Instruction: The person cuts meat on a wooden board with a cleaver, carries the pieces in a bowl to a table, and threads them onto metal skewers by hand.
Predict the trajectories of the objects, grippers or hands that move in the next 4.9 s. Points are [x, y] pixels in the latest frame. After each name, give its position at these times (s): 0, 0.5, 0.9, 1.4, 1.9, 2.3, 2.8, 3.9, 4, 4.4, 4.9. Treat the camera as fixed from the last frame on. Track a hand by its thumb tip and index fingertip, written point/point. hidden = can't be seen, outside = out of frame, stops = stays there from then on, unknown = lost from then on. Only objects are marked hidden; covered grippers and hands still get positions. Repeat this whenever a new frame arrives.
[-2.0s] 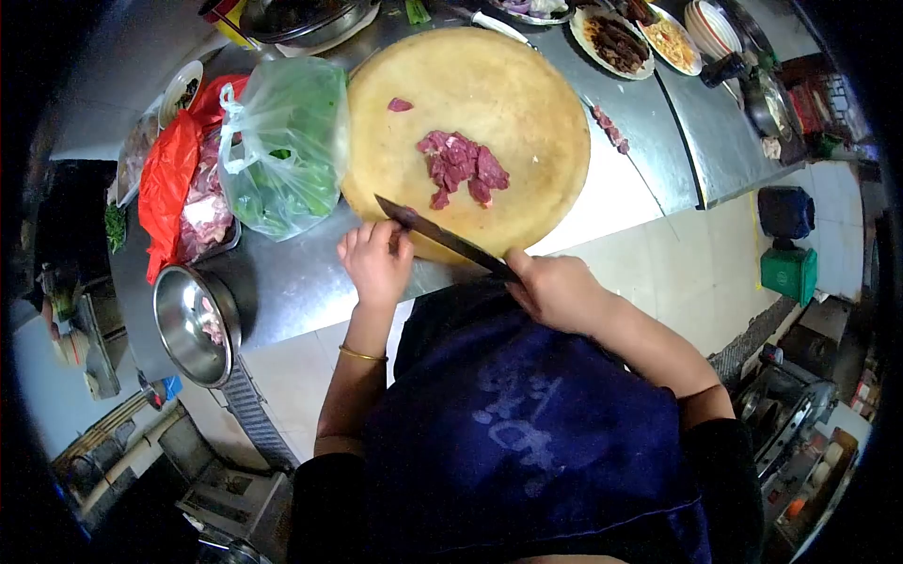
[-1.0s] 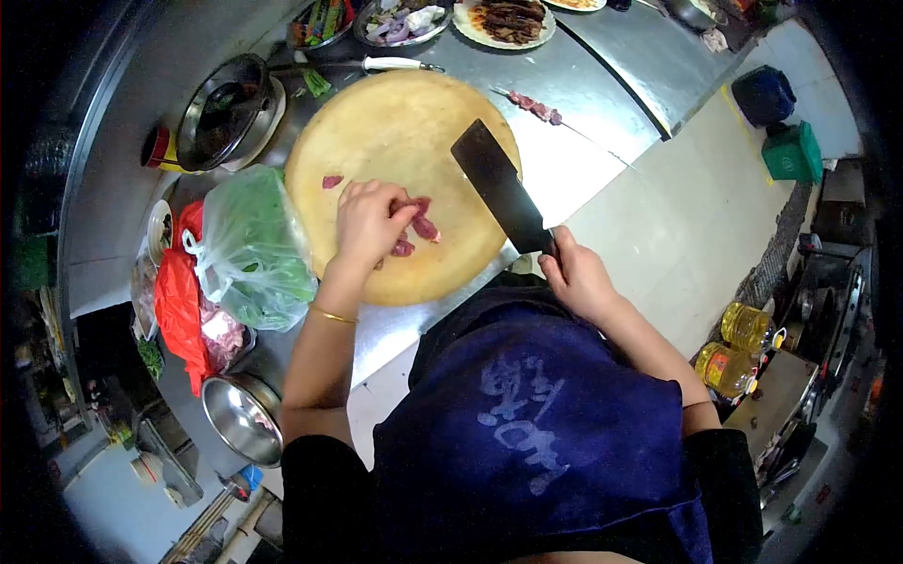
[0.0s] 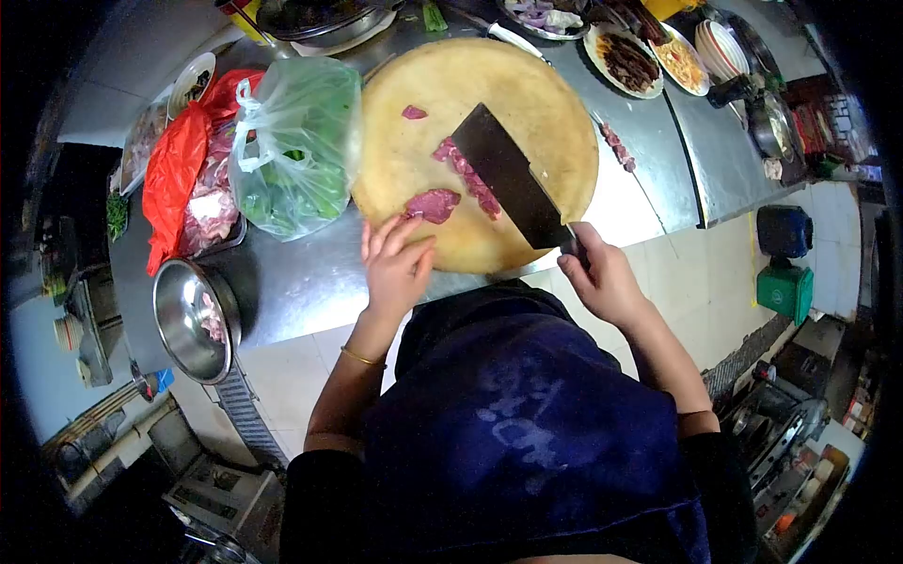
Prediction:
cleaver with wooden handle: [509, 176] [472, 211] [461, 199] [448, 214] [507, 226] [469, 232] [455, 227] [500, 244] [511, 216] [463, 227] [434, 205]
chunk of red meat: [432, 206] [436, 204] [430, 203] [427, 204] [430, 216] [423, 228] [416, 231] [424, 186] [425, 203] [416, 220] [412, 217]
left hand: [427, 248]/[429, 237] [436, 221]/[435, 212] [426, 224]/[429, 215] [424, 226]/[421, 216] [421, 220]/[420, 211] [426, 235]/[419, 227] [421, 228]/[417, 222] [423, 193]/[412, 185] [421, 205]/[410, 199] [416, 226]/[414, 219] [410, 224]/[405, 215]
right hand: [563, 261]/[569, 233] [540, 279]/[542, 258] [527, 259]/[530, 237] [523, 268]/[524, 247] [567, 284]/[571, 265] [538, 300]/[546, 276] [517, 284]/[524, 264] [564, 302]/[564, 279] [563, 285]/[564, 262] [536, 297]/[536, 266] [500, 260]/[505, 238]

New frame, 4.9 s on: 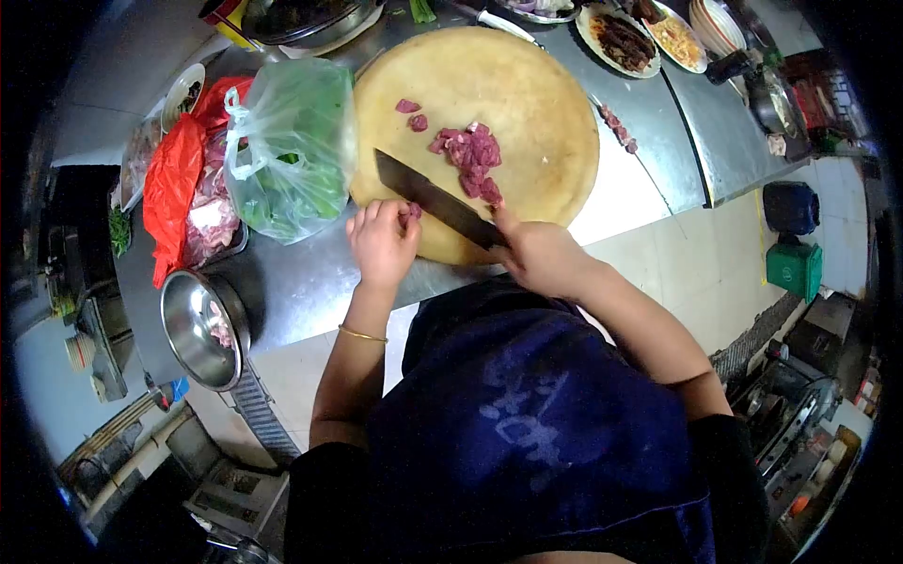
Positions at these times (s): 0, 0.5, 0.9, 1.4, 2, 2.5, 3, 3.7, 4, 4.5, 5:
cleaver with wooden handle: [432, 199] [454, 223] [423, 197] [551, 166] [505, 202] [469, 222] [568, 176] [348, 219] [170, 290] [456, 116] [470, 142]
stainless steel bowl: [203, 329] [203, 329] [203, 329] [203, 329] [203, 329] [203, 329] [203, 329] [203, 329] [203, 329] [203, 329] [182, 321]
pile of diced red meat: [471, 155] [471, 155] [471, 155] [471, 155] [471, 155] [471, 155] [471, 155] [315, 218] [173, 308] [223, 317] [196, 317]
left hand: [410, 219]/[405, 211] [415, 220]/[408, 214] [415, 220]/[410, 216] [488, 212]/[494, 194] [445, 234]/[431, 212] [424, 224]/[416, 216] [472, 135]/[464, 99] [307, 216]/[271, 204] [150, 323]/[135, 324] [201, 396]/[199, 397] [207, 351]/[200, 350]
right hand: [502, 251]/[506, 228] [533, 288]/[537, 263] [486, 257]/[493, 235] [593, 256]/[595, 240] [572, 277]/[576, 254] [547, 285]/[544, 251] [589, 237]/[586, 230] [390, 286]/[382, 269] [217, 343]/[200, 316] [453, 187]/[442, 149] [632, 165]/[642, 157]

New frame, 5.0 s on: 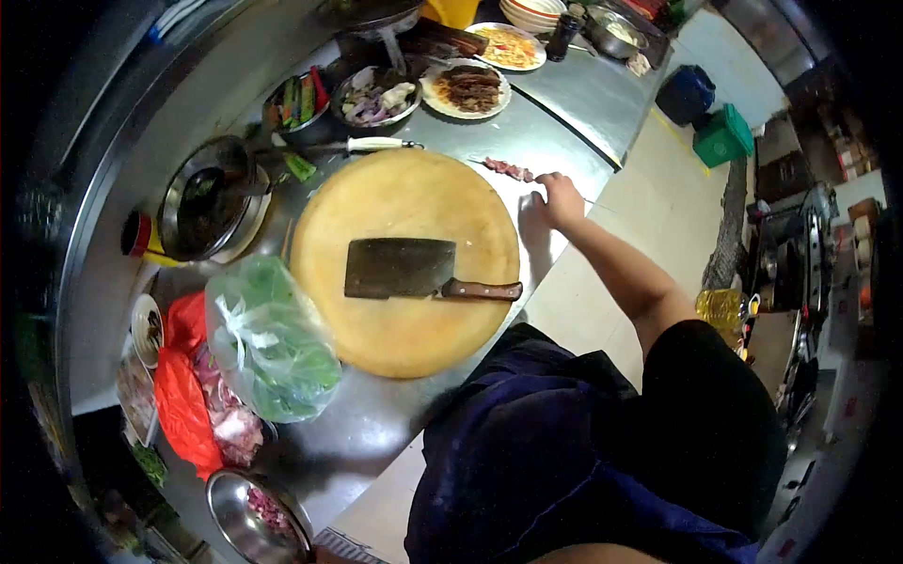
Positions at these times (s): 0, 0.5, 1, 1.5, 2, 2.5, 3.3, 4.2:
stainless steel bowl: [258, 519] [288, 357] [675, 152] [712, 169] [675, 184] [631, 196] [553, 229] [629, 190]
metal skewer with meat: [528, 176] [551, 192] [708, 147] hidden hidden hidden hidden hidden
red plastic bag: [182, 388] [182, 388] [182, 388] [182, 388] [182, 388] [199, 390] [184, 439] [315, 372]
pile of diced red meat: [268, 510] [299, 336] [664, 160] [701, 169] [663, 190] [610, 208] [539, 249] [614, 202]
left hand: [294, 533]/[288, 534] [327, 470]/[310, 446] [678, 164]/[669, 153] [718, 159]/[714, 157] [457, 398]/[428, 403] [217, 418]/[192, 431] [258, 440]/[256, 439] [430, 252]/[396, 252]
right hand: [535, 194]/[539, 181] [589, 206]/[588, 210] [713, 171]/[700, 171] [726, 203]/[719, 198] [713, 220]/[707, 222] [673, 262]/[670, 270] [599, 288]/[592, 290] [652, 236]/[647, 241]

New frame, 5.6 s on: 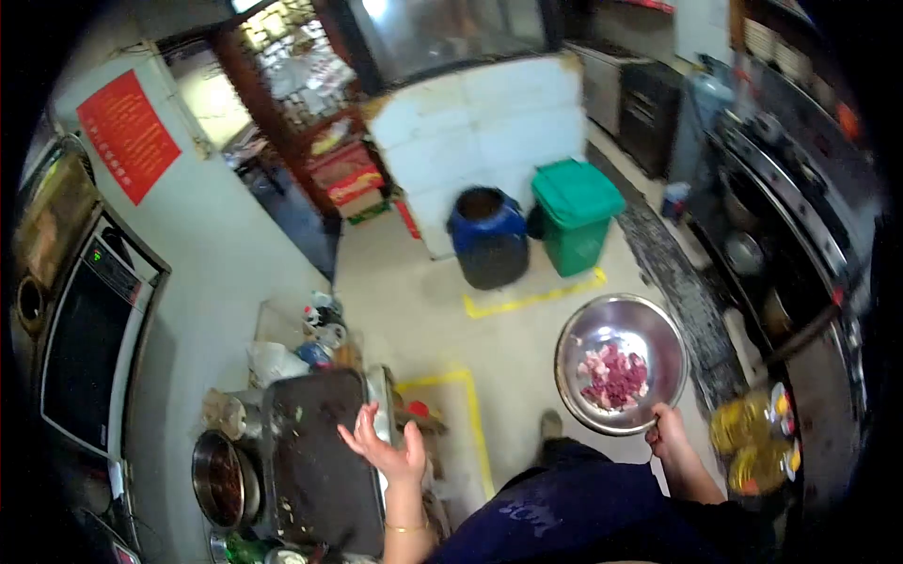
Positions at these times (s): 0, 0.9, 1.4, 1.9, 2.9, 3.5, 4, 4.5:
stainless steel bowl: [621, 364] [354, 195] [307, 180] [284, 181] [260, 166] [272, 139] stops
metal skewer with meat: hidden hidden hidden hidden [270, 150] [279, 137] [280, 127] [273, 132]
pile of diced red meat: [615, 378] [353, 199] [307, 181] [285, 181] [260, 167] [272, 141] stops
left hand: [407, 425]/[363, 408] [293, 228]/[288, 226] [273, 203]/[273, 204] [262, 186]/[261, 184] [223, 190]/[218, 192] [228, 173]/[225, 179] [240, 162]/[239, 165] [261, 146]/[260, 148]
right hand: [654, 408]/[650, 407] [379, 187]/[382, 193] [325, 169]/[328, 172] [297, 174]/[297, 175] [266, 161]/[268, 162] [277, 138]/[279, 139] stops

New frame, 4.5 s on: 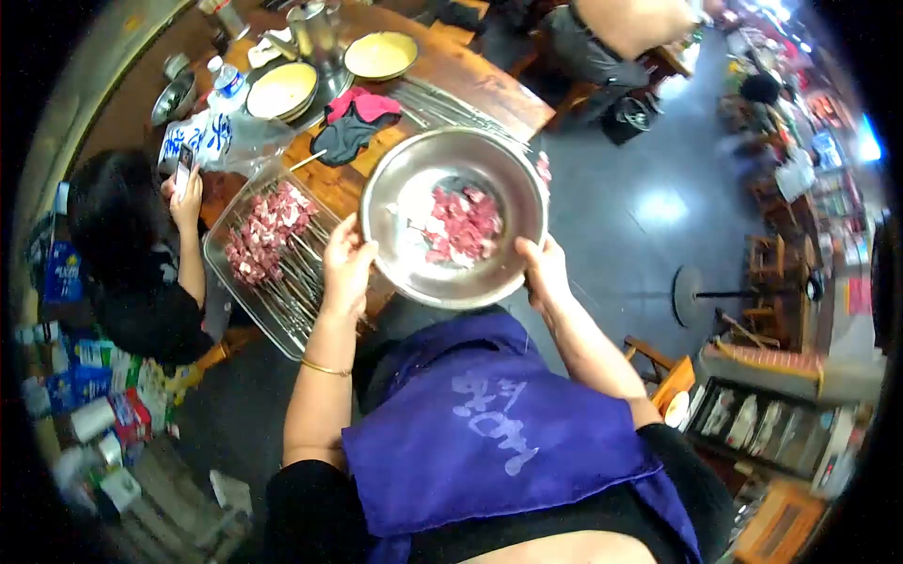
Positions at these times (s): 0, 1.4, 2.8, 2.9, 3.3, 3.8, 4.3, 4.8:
stainless steel bowl: [454, 217] [383, 167] stops
metal skewer with meat: [543, 189] [448, 91] [431, 121] [424, 123] [413, 116] [433, 95] [439, 95] [437, 106]
pile of diced red meat: [461, 223] [396, 172] stops
left hand: [378, 242]/[365, 213] [388, 192]/[383, 198] [396, 201]/[386, 207] [394, 197]/[384, 200] [398, 212]/[392, 213] [408, 184]/[402, 182] [380, 182]/[377, 180] [360, 171]/[366, 169]
right hand: [519, 241]/[520, 225] [488, 86]/[470, 93] [474, 117]/[450, 111] [470, 116]/[446, 111] [458, 109]/[442, 119] [473, 99]/[459, 105] [477, 97]/[463, 104] [479, 106]/[464, 113]

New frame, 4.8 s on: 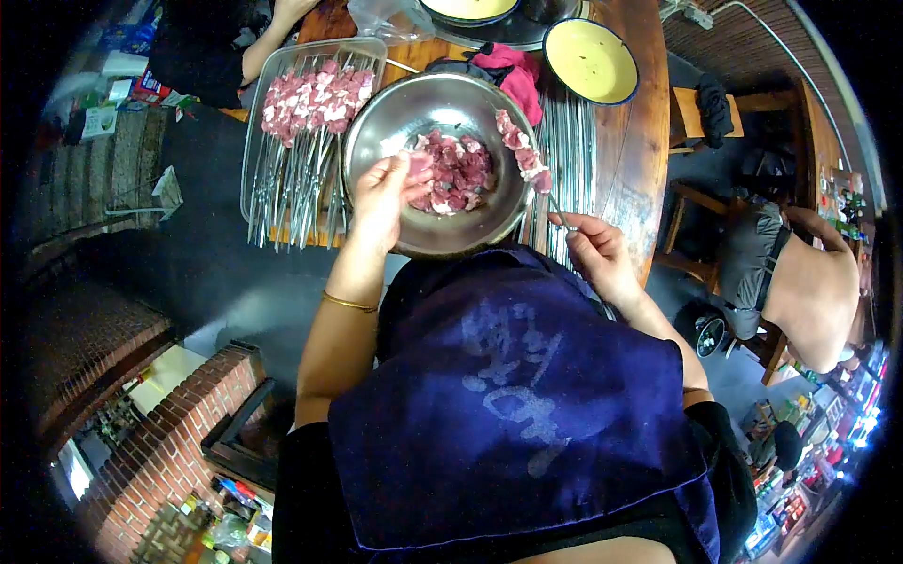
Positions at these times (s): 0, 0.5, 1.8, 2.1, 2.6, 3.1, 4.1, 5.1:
metal skewer with meat: [542, 182] [554, 184] [489, 221] [490, 222] [463, 205] [456, 179] [292, 120] hidden
small cube of red meat: [419, 168] hidden [399, 144] [401, 148] [397, 149] [381, 123] hidden hidden
left hand: [405, 155]/[418, 154] [428, 172]/[433, 166] [369, 140]/[383, 132] [371, 140]/[390, 136] [367, 138]/[409, 117] [399, 150]/[424, 123] [341, 141]/[314, 111] [426, 185]/[429, 167]
right hand: [568, 234]/[551, 220] [577, 237]/[560, 220] [545, 266]/[524, 249] [547, 268]/[525, 247] [520, 251]/[494, 236] [506, 231]/[491, 232] [584, 183]/[585, 181] [559, 165]/[566, 166]

